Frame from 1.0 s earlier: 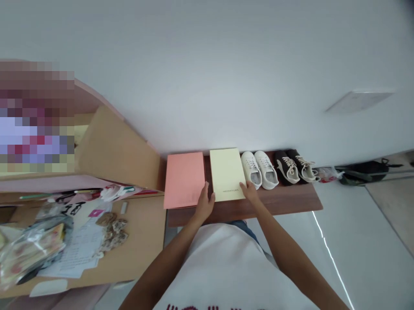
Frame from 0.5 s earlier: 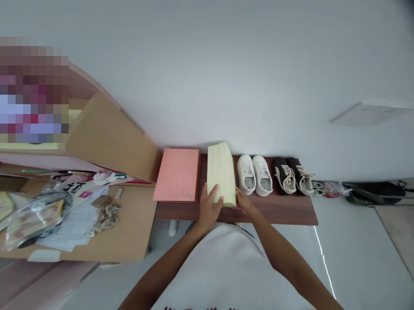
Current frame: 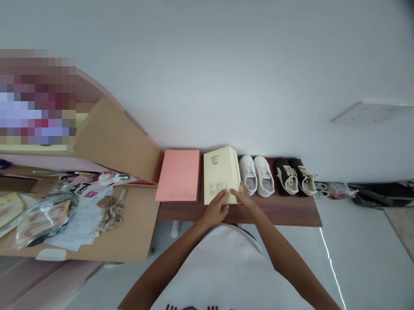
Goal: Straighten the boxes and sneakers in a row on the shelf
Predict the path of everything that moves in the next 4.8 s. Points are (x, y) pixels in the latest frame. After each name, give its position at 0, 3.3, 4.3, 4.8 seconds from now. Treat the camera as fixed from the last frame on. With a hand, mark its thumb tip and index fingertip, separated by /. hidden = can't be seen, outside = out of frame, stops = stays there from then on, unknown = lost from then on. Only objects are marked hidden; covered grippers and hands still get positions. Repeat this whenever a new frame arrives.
left hand: (226, 208)/(226, 192) (241, 204)/(241, 202) unknown

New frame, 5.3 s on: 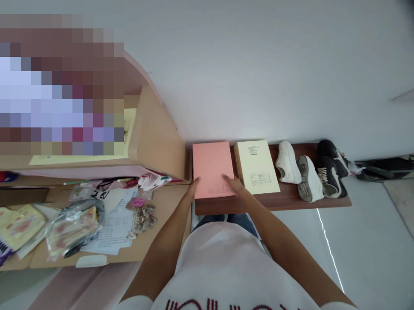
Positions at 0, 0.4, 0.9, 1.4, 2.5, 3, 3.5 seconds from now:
left hand: (200, 176)/(203, 177) (192, 176)/(201, 177) (195, 185)/(200, 183) (208, 188)/(202, 177) (205, 182)/(208, 188) unknown
right hand: (222, 175)/(224, 173) (221, 182)/(223, 177) (223, 185)/(233, 172) (217, 187)/(221, 170) (240, 183)/(241, 172) (230, 182)/(234, 171) (233, 183)/(230, 175)

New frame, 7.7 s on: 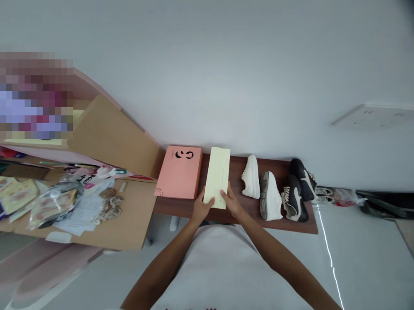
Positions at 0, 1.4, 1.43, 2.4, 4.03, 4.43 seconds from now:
white sneaker: (251, 177) (251, 177) (251, 177) (251, 177) (259, 175) (257, 174)
white sneaker: (270, 196) (270, 196) (270, 196) (270, 196) (273, 194) (275, 182)
left hand: (214, 198)/(208, 187) (212, 188)/(208, 185) (212, 188)/(207, 184) (206, 190)/(202, 184) (256, 193)/(252, 185) (258, 196)/(257, 190)

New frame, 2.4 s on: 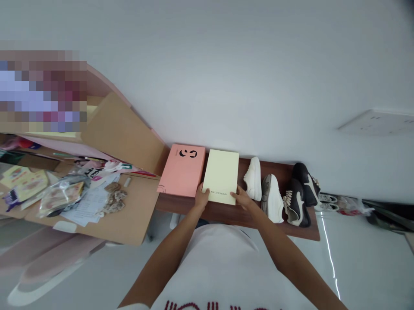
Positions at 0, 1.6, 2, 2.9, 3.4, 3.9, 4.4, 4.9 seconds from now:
white sneaker: (253, 178) (261, 177) (259, 176) (253, 176) (251, 175) stops
white sneaker: (272, 198) (275, 197) (278, 185) (271, 178) (269, 178) stops
black sneaker with white laces: (296, 203) (296, 203) (296, 203) (296, 203) (296, 203) (294, 201) (295, 197) (291, 182)
left hand: (207, 189)/(204, 183) (257, 195)/(254, 187) (260, 198)/(259, 192) (257, 193)/(257, 191) (257, 196)/(256, 191) (298, 231)/(293, 218) (307, 220)/(303, 217) (298, 202)/(298, 201)
right hand: (229, 192)/(231, 184) (272, 220)/(273, 214) (273, 209)/(273, 207) (271, 197)/(268, 195) (269, 198)/(267, 196) (311, 203)/(318, 195) (309, 202)/(309, 198) (309, 203)/(310, 200)

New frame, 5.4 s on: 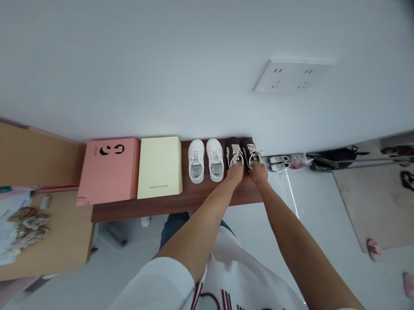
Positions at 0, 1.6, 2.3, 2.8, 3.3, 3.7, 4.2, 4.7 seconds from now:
pink shoebox: (109, 171) (108, 174) (117, 173) (96, 171) (100, 174) (104, 173) stops
left hand: (239, 172)/(242, 171) (75, 197)/(72, 191) (74, 181)/(97, 181) (81, 195)/(55, 184) (77, 195)/(87, 182) (109, 194)/(114, 181) (139, 185)/(144, 178) (141, 204)/(135, 186)
right hand: (251, 172)/(250, 168) (126, 195)/(132, 183) (115, 186)/(132, 181) (84, 191)/(110, 180) (96, 188)/(118, 174) (108, 178)/(124, 173) (168, 181)/(179, 179) (165, 178)/(164, 182)

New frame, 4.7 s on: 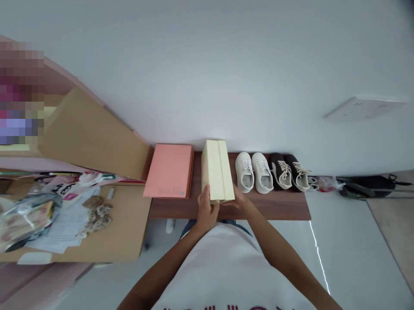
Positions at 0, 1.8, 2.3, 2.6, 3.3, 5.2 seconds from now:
black sneaker with white laces: (281, 171) (281, 171) (283, 176) (284, 179) (287, 186) (287, 186)
left hand: (215, 201)/(207, 185) (267, 185)/(263, 175) unknown
right hand: (228, 182)/(221, 186) (295, 191)/(294, 187) unknown

